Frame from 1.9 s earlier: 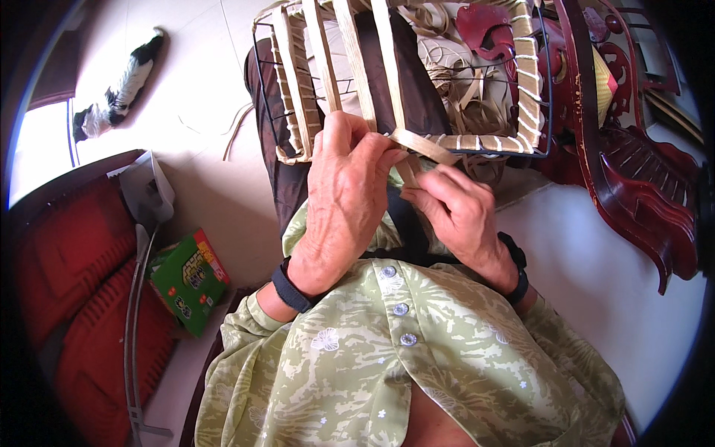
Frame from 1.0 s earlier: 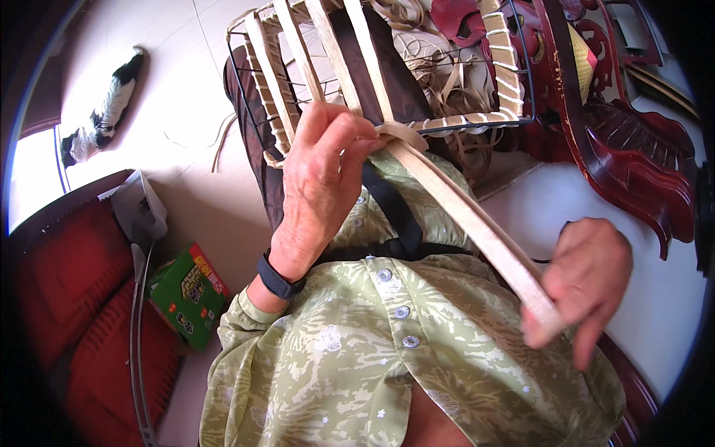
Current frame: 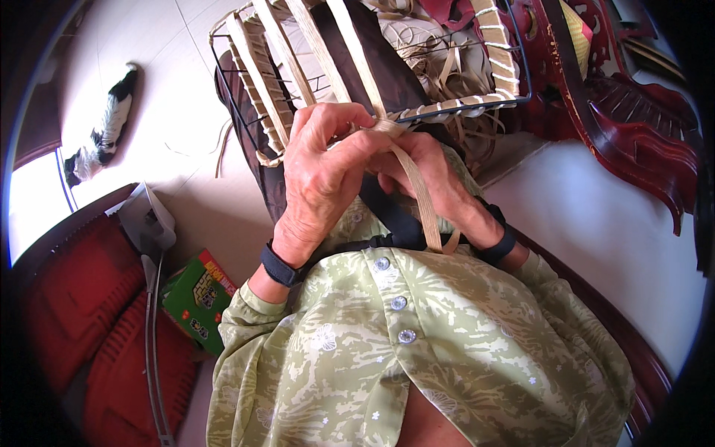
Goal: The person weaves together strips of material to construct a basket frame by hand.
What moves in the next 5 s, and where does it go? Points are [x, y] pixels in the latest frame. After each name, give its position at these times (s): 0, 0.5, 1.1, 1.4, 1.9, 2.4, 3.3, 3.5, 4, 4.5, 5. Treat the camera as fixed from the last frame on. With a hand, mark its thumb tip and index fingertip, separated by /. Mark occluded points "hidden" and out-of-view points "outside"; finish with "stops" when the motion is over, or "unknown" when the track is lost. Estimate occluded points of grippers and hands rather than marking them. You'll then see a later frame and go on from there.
wire basket frame with beige woven strips: [366, 58] [370, 59] [359, 56] [369, 54] [370, 51] [371, 49] [365, 43] [376, 39] [380, 41] [373, 39] [371, 40]
long flat beige weaving strip: [422, 196] [442, 158] [418, 154] [450, 176] [413, 166] [449, 161] [457, 114] [461, 134] [409, 135] [444, 143] [399, 131]
left hand: [361, 147]/[381, 139] [364, 144]/[381, 134] [364, 141]/[379, 130] [368, 136]/[382, 125] [365, 135]/[376, 122] [371, 132]/[382, 118] [367, 125]/[379, 114] [372, 119]/[381, 110] [363, 120]/[376, 107] [362, 119]/[376, 105] [359, 116]/[373, 102]
right hand: [369, 164]/[362, 154] [521, 180]/[527, 183] [455, 146]/[454, 155] [541, 150]/[541, 156] [401, 148]/[418, 128] [533, 128]/[529, 141] [609, 136]/[605, 154] [577, 134]/[580, 133] [409, 147]/[415, 145] [593, 130]/[595, 130] [405, 139]/[406, 132]

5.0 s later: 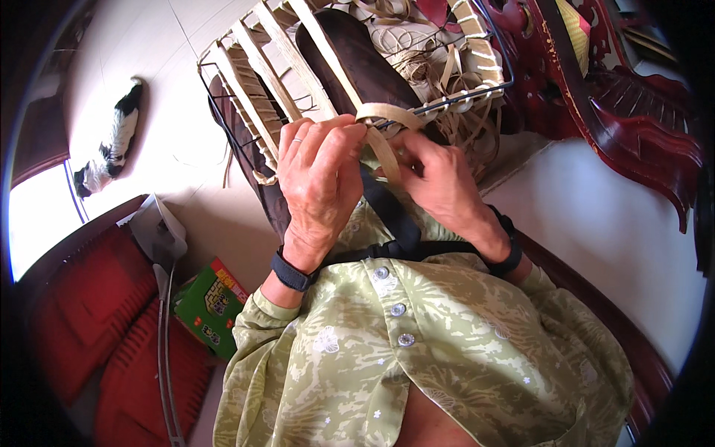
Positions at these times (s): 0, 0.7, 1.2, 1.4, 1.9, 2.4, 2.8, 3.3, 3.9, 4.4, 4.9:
wire basket frame with beige woven strips: [353, 67] [355, 65] [357, 66] [350, 65] [355, 64] [364, 61] [360, 63] [358, 61] [350, 45] [340, 56] [341, 59]
long flat beige weaving strip: [387, 154] [420, 178] [401, 166] [435, 152] [419, 173] [401, 166] [454, 149] [386, 149] [403, 143] [431, 148] [423, 128]
left hand: [346, 143]/[357, 131] [351, 142]/[362, 127] [355, 133]/[360, 127] [352, 133]/[357, 123] [348, 133]/[353, 124] [347, 135]/[352, 124] [347, 135]/[351, 121] [349, 135]/[354, 124] [357, 140]/[365, 125] [378, 141]/[369, 131] [367, 149]/[383, 114]
right hand: [394, 160]/[396, 152] [493, 127]/[493, 121] [438, 146]/[434, 155] [596, 128]/[589, 144] [477, 129]/[479, 121] [443, 150]/[439, 163] [646, 146]/[639, 146] [395, 150]/[397, 144] [428, 123]/[412, 98] [402, 110]/[415, 109] [403, 98]/[419, 98]

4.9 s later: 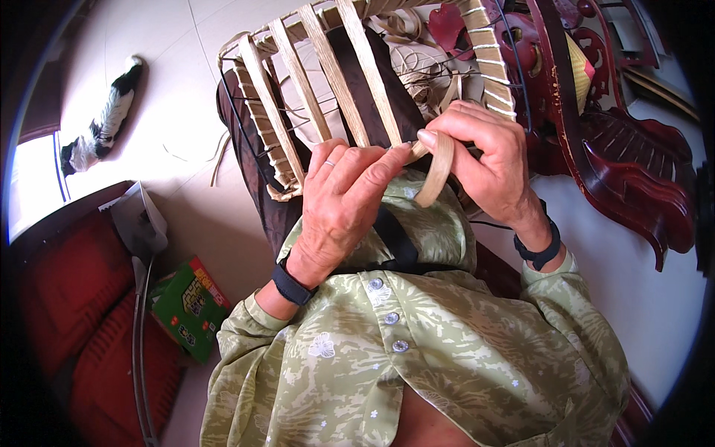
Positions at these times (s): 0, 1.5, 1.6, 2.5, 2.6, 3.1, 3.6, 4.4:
wire basket frame with beige woven strips: [371, 85] [385, 91] stops
long flat beige weaving strip: [439, 165] [500, 90] [485, 87] [435, 154] [442, 152] [415, 182] [448, 198] [512, 214]
left hand: [380, 175]/[405, 147] [394, 160]/[401, 153] [394, 161]/[401, 154] [373, 154]/[388, 141] [374, 155]/[388, 143] [375, 161]/[393, 144] [397, 172]/[413, 150] [408, 153]/[409, 150]
right hand: [427, 136]/[440, 137] [595, 32]/[582, 25] [602, 39]/[593, 26] [420, 188]/[426, 186] [413, 193]/[425, 184] [413, 207]/[414, 207] [463, 238]/[454, 241] [535, 259]/[513, 258]

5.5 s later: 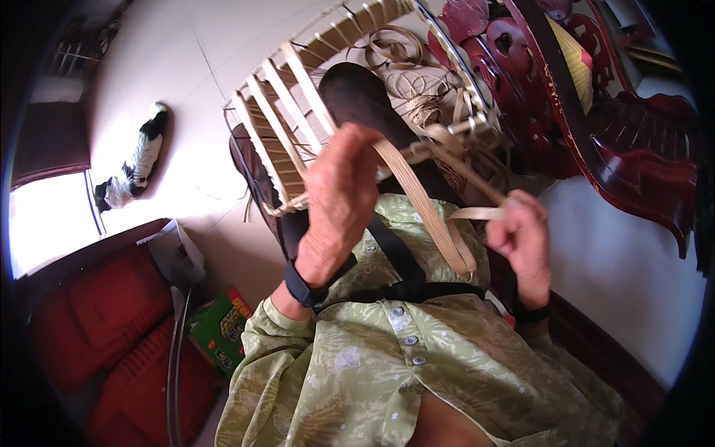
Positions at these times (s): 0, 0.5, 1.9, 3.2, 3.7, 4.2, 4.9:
long flat beige weaving strip: [436, 223] [417, 181] [407, 160] [390, 162] [415, 183] [397, 171] [402, 178]
left hand: [368, 152]/[378, 143] [355, 137]/[367, 128] [365, 127]/[374, 120] [361, 138]/[372, 133] [361, 138]/[372, 130] [359, 136]/[369, 129] [355, 128]/[365, 121]
right hand: [504, 199]/[510, 221] [476, 174]/[474, 175] [434, 166]/[444, 165] [400, 168]/[414, 158] [540, 179]/[543, 175] [412, 156]/[431, 153] [500, 162]/[501, 158]

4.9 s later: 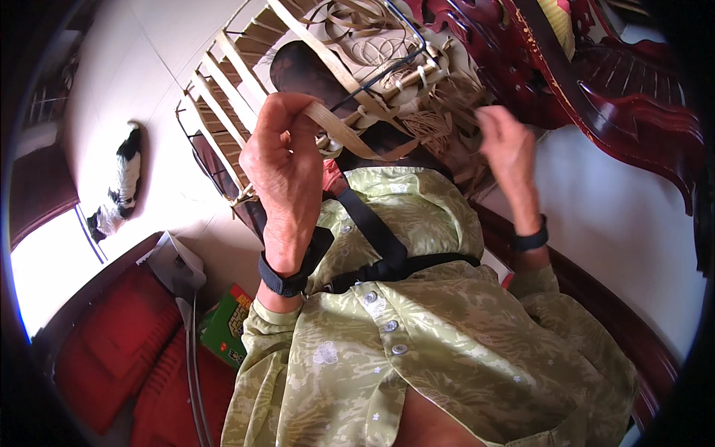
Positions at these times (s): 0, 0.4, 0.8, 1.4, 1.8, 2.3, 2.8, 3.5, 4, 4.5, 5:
wire basket frame with beige woven strips: [308, 80] [300, 79] [309, 76] [302, 77] [303, 72] [295, 81] [302, 82] [305, 87] [306, 85] [302, 89] [299, 96]
long flat beige weaving strip: [369, 152] [375, 147] [372, 148] [381, 153] [356, 145] [410, 145] [359, 145] [364, 142] [367, 143] [353, 114] [370, 114]
left hand: [300, 112]/[308, 102] [304, 116]/[308, 106] [303, 112]/[310, 102] [307, 118]/[313, 107] [313, 126]/[319, 116] [319, 127]/[325, 116] [320, 128]/[325, 122] [320, 126]/[326, 118] [326, 125]/[333, 113] [362, 137]/[341, 103] [353, 145]/[346, 131]
right hand: [480, 119]/[481, 114] [474, 120]/[469, 126] [428, 129]/[434, 124] [535, 123]/[534, 116] [392, 150]/[385, 152] [562, 121]/[560, 126] [385, 131]/[403, 117] [389, 148]/[392, 134] [432, 132]/[442, 87] [353, 92]/[372, 76] [369, 82]/[376, 76]

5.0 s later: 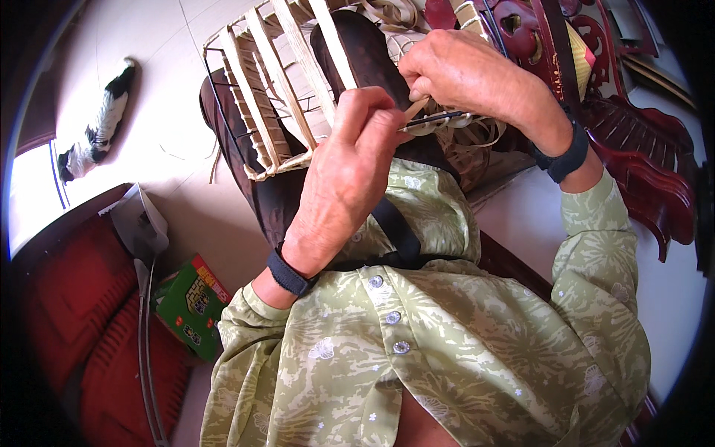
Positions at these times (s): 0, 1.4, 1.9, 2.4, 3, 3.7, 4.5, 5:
wire basket frame with beige woven strips: [355, 67] [362, 73] [368, 64] [374, 67] [375, 68] [380, 63] [373, 62] [373, 63]
long flat beige weaving strip: [416, 108] [444, 144] [491, 241] [429, 195] [416, 194] [420, 179] [414, 170] [411, 148]
left hand: [395, 134]/[396, 118] [411, 148]/[416, 131] [405, 129]/[412, 129] [383, 123]/[402, 114] [377, 126]/[399, 116] [375, 116]/[395, 106] [379, 113]/[397, 105] [384, 115]/[400, 108]
right hand: [418, 77]/[425, 74] [460, 150]/[441, 176] [530, 373]/[531, 333] [449, 164]/[450, 152] [422, 169]/[425, 165] [465, 184]/[474, 171] [452, 164]/[453, 159] [479, 199]/[477, 198]

